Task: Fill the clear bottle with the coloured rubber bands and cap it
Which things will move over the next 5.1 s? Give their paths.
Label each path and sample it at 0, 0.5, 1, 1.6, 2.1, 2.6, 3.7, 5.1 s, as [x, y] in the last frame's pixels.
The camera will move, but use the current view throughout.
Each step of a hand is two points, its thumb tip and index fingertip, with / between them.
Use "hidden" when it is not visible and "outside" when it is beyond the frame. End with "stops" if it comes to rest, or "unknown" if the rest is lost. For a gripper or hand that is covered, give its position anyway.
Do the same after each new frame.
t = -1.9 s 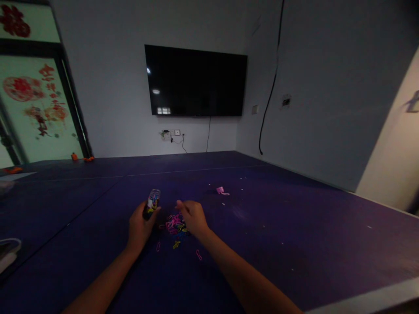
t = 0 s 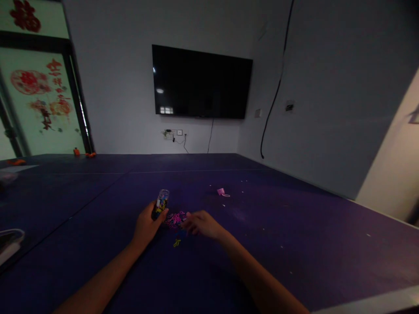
clear plastic bottle with printed label: [161, 203] [154, 201] [161, 207] [158, 204] [162, 205] [164, 207] [167, 205] [177, 217]
pile of coloured rubber bands: [176, 220] [179, 219] [182, 224] [177, 225] [180, 224] [183, 225] [180, 224] [187, 230]
left hand: [166, 210]/[162, 203] [160, 204]/[157, 204] [165, 207]/[165, 207] [161, 204]/[161, 203] [164, 208]/[164, 204] [165, 209]/[166, 204] [171, 212]/[168, 203] [176, 223]/[178, 210]
right hand: [184, 214]/[183, 231] [175, 224]/[168, 235] [195, 206]/[188, 207] [186, 213]/[179, 211] [184, 214]/[178, 218] [193, 207]/[186, 204] [180, 231]/[183, 221] [188, 216]/[189, 215]

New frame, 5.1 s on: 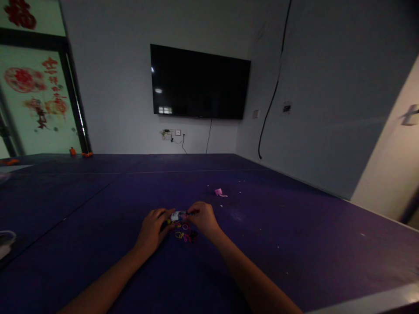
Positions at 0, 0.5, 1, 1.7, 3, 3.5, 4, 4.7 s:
right hand: [185, 217]/[186, 215] [188, 213]/[182, 211] [186, 215]/[186, 206] [188, 209]/[189, 199] [193, 208]/[185, 207] [188, 212]/[181, 207] [184, 214]/[177, 216] [184, 213]/[176, 207]

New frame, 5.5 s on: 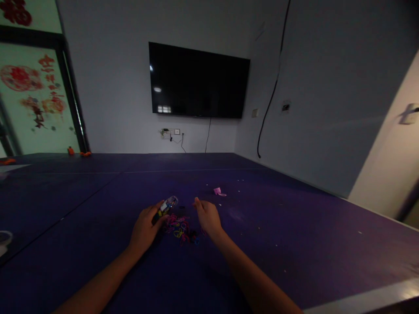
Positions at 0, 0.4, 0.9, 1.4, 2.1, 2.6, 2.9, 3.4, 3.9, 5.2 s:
clear plastic bottle with printed label: [164, 209] [163, 207] [163, 207] [164, 207] [164, 206] [164, 206] [164, 207] [169, 211] [172, 213] [174, 215]
pile of coloured rubber bands: [180, 229] [179, 227] [175, 226] [173, 224] [172, 225] [173, 226] [175, 226] [176, 222] [182, 225] [181, 227]
left hand: [167, 216]/[165, 204] [165, 213]/[163, 203] [166, 213]/[163, 203] [166, 213]/[164, 204] [166, 213]/[165, 203] [166, 213]/[164, 203] [167, 214]/[165, 204] [169, 218]/[169, 204] [172, 221]/[172, 207] [175, 225]/[176, 208]
right hand: [196, 199]/[192, 208] [191, 208]/[190, 224] [179, 213]/[184, 239] [182, 209]/[175, 228] [176, 217]/[173, 218] [172, 234]/[169, 227] [174, 238]/[175, 220] [184, 224]/[176, 225] [188, 209]/[181, 209] [184, 212]/[184, 204]

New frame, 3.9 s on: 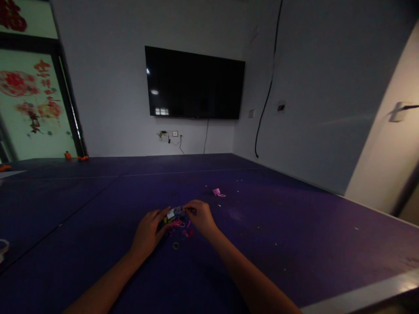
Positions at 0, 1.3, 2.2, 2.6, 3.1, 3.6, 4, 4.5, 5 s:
right hand: [188, 211]/[181, 210] [183, 214]/[183, 206] [182, 210]/[181, 207] [181, 210]/[178, 211] [180, 211]/[177, 214] [183, 211]/[176, 211] [185, 211]/[177, 197] [190, 204]/[177, 202] [190, 206]/[176, 210]

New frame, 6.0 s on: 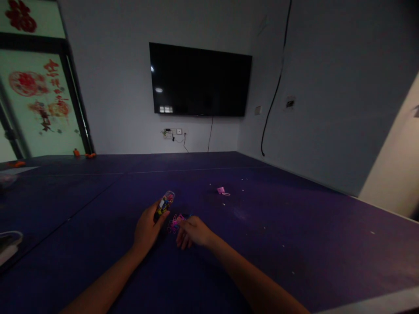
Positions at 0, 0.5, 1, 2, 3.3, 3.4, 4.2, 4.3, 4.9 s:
clear plastic bottle with printed label: [164, 205] [162, 203] [163, 203] [177, 212] [178, 215] [178, 214] [177, 216] [176, 214] [174, 211]
single yellow rubber band: hidden hidden [174, 236] hidden [171, 275] stops
left hand: [167, 211]/[162, 201] [165, 210]/[161, 200] [165, 210]/[161, 200] [174, 220]/[174, 207] [177, 224]/[178, 210] [177, 224]/[178, 209] [179, 226]/[179, 209] [178, 224]/[178, 207] [175, 221]/[174, 206]
right hand: [177, 215]/[177, 242] [169, 242]/[163, 237] [176, 233]/[174, 221] [191, 208]/[186, 206] [193, 213]/[186, 208] [192, 212]/[186, 207] [189, 210]/[187, 204] [189, 206]/[189, 203] [190, 203]/[183, 205]

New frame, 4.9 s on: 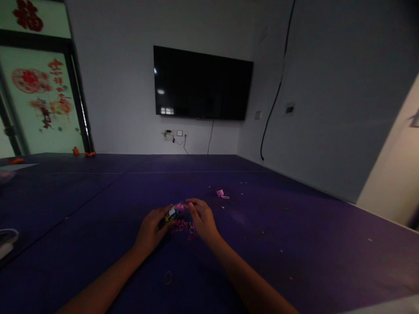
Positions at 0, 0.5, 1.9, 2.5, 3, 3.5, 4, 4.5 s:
clear plastic bottle with printed label: [173, 213] [174, 216] [161, 205] [162, 206] [159, 203] [163, 208] stops
left hand: [174, 223]/[173, 207] [175, 225]/[176, 209] [163, 211]/[161, 201] [165, 212]/[162, 202] [163, 210]/[159, 203] [163, 212]/[164, 205] [162, 211]/[163, 204] [165, 212]/[167, 204]
right hand: [190, 204]/[182, 207] [189, 208]/[179, 206] [165, 293]/[167, 270] [170, 277]/[167, 281] [190, 225]/[187, 226] [194, 213]/[194, 226] [196, 207]/[193, 215] [184, 214]/[180, 212]

